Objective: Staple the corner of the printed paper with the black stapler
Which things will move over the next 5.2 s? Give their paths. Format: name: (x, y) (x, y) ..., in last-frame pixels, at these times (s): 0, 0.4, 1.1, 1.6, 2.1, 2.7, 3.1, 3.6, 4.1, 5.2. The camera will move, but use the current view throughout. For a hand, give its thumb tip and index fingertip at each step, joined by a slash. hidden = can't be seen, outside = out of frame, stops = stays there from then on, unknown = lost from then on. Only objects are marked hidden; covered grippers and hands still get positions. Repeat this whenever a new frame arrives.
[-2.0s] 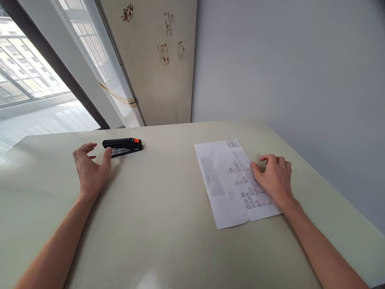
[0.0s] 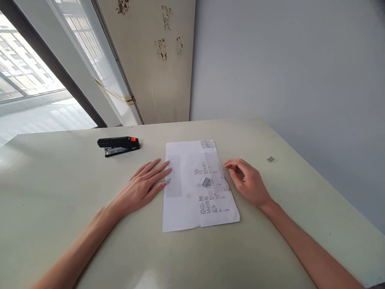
black stapler with orange button: (119, 145) (119, 145) (119, 145) (119, 145) (119, 145) (120, 144) (141, 137) (215, 179) (214, 182) (211, 183)
printed white paper: (196, 184) (148, 206) (123, 212) stops
left hand: (165, 185)/(174, 170) (112, 210)/(124, 192) (94, 175)/(94, 170) (99, 158)/(99, 155) (96, 157)/(98, 157) (124, 145)/(119, 139) (145, 137)/(141, 131) (218, 182)/(214, 172) (199, 193)/(196, 175) (193, 197)/(194, 185)
right hand: (232, 168)/(226, 170) (230, 169)/(227, 172) (228, 172)/(225, 174) (228, 172)/(224, 175) (229, 172)/(224, 175) (230, 173)/(224, 175) (230, 173)/(224, 175) (232, 165)/(226, 170) (231, 168)/(225, 174) (227, 174)/(218, 176)

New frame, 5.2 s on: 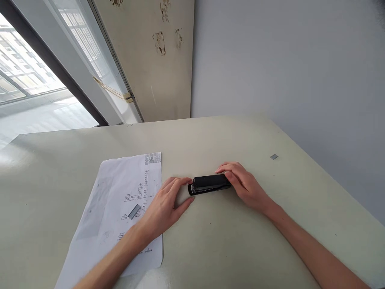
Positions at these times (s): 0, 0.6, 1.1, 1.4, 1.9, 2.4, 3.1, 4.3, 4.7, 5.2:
black stapler with orange button: (210, 183) (212, 195) (217, 187) (221, 180) (221, 181) (220, 181) (219, 180) (214, 190) stops
long silver staple strip: (134, 211) (134, 211) (134, 211) (134, 211) (134, 211) (137, 212) (173, 195) (182, 194) stops
left hand: (191, 198)/(193, 185) (194, 202)/(193, 201) (189, 196)/(191, 192) (187, 194)/(187, 192) (154, 206)/(149, 188) (135, 218)/(133, 213) (171, 199)/(175, 194) (179, 198)/(184, 193) (180, 198)/(184, 193) (179, 201)/(181, 194)
right hand: (227, 174)/(217, 176) (212, 203)/(210, 194) (218, 191)/(217, 184) (222, 184)/(223, 178) (221, 185)/(222, 178) (220, 186)/(222, 180) (220, 185)/(221, 179) (215, 195)/(215, 190) stops

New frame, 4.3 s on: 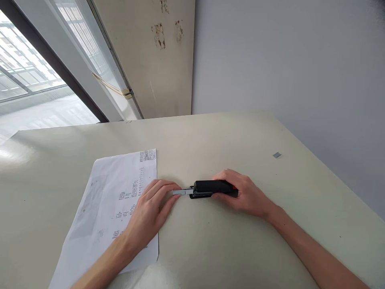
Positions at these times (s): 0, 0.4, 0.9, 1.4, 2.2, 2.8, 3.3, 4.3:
black stapler with orange button: (213, 189) (213, 188) (213, 188) (215, 198) (210, 209) (207, 214) (206, 214) (205, 217)
long silver staple strip: (179, 192) (179, 192) (180, 193) (190, 222) (195, 230) hidden hidden hidden
left hand: (176, 196)/(181, 191) (177, 196)/(181, 191) (176, 199)/(179, 192) (188, 232)/(193, 222) (196, 239)/(193, 217) (195, 230)/(193, 220) (194, 227)/(191, 220) (171, 202)/(170, 191)
right hand: (214, 194)/(213, 188) (214, 193)/(213, 188) (215, 194)/(213, 189) (220, 202)/(214, 186) (225, 198)/(206, 189) (222, 210)/(201, 198) (220, 210)/(201, 198) (210, 224)/(206, 208)

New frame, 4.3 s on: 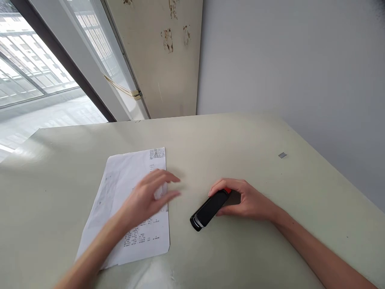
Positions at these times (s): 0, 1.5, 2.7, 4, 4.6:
black stapler with orange button: (211, 208) (226, 177) (227, 178) (221, 180) (220, 180)
printed white paper: (128, 204) (171, 247) (176, 250) (185, 253) (185, 253)
left hand: (179, 193)/(179, 184) (167, 183)/(165, 185) (173, 185)/(173, 187) (186, 184)/(185, 184) (188, 184)/(188, 183)
right hand: (215, 214)/(212, 200) (225, 181)/(226, 174) (226, 182)/(229, 175) (204, 159)/(202, 163) (205, 159)/(203, 162)

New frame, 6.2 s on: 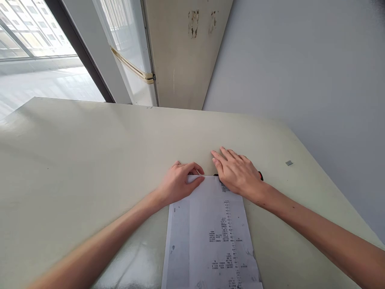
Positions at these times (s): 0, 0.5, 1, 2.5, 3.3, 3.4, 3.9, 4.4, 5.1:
black stapler with orange button: (236, 177) (232, 173) (235, 172) (222, 167) (222, 167) (222, 167) (221, 170) (206, 157) (179, 143)
printed white paper: (209, 239) (209, 233) (195, 232) (199, 230) (206, 226) (205, 230) (224, 238) (224, 228) (233, 201)
left hand: (203, 177)/(201, 177) (202, 174)/(200, 174) (187, 175)/(186, 173) (176, 181)/(174, 177) (165, 155)/(160, 151) (169, 158)/(159, 150) (201, 175)/(203, 162) (188, 157)/(185, 154) (166, 143)/(161, 139)
right hand: (216, 160)/(212, 153) (224, 150)/(214, 155) (235, 152)/(223, 158) (229, 182)/(227, 185) (236, 178)/(241, 188) (236, 181)/(242, 190) (240, 179)/(242, 188) (243, 172)/(241, 179) (237, 173)/(233, 172)

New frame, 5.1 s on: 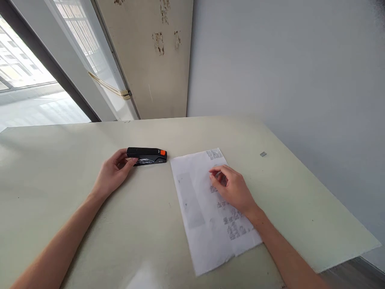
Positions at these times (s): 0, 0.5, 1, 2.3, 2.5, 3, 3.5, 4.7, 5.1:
black stapler with orange button: (147, 156) (148, 156) (160, 166) (177, 181) (176, 182) (176, 183) (175, 186) (183, 188) (184, 189)
printed white paper: (212, 205) (224, 183) (230, 181) stops
left hand: (139, 157)/(137, 154) (140, 159)/(137, 157) (151, 170)/(147, 168) (122, 152)/(131, 153) (98, 147)/(109, 152) (87, 147)/(90, 152) (133, 158)/(138, 165) (152, 168)/(164, 168) (155, 170)/(165, 169)
right hand: (212, 176)/(210, 176) (212, 171)/(214, 161) (209, 178)/(205, 169) (209, 185)/(197, 184) (209, 187)/(197, 185) (207, 187)/(195, 183) (191, 196)/(187, 188) (199, 183)/(205, 204) (201, 182)/(202, 205)

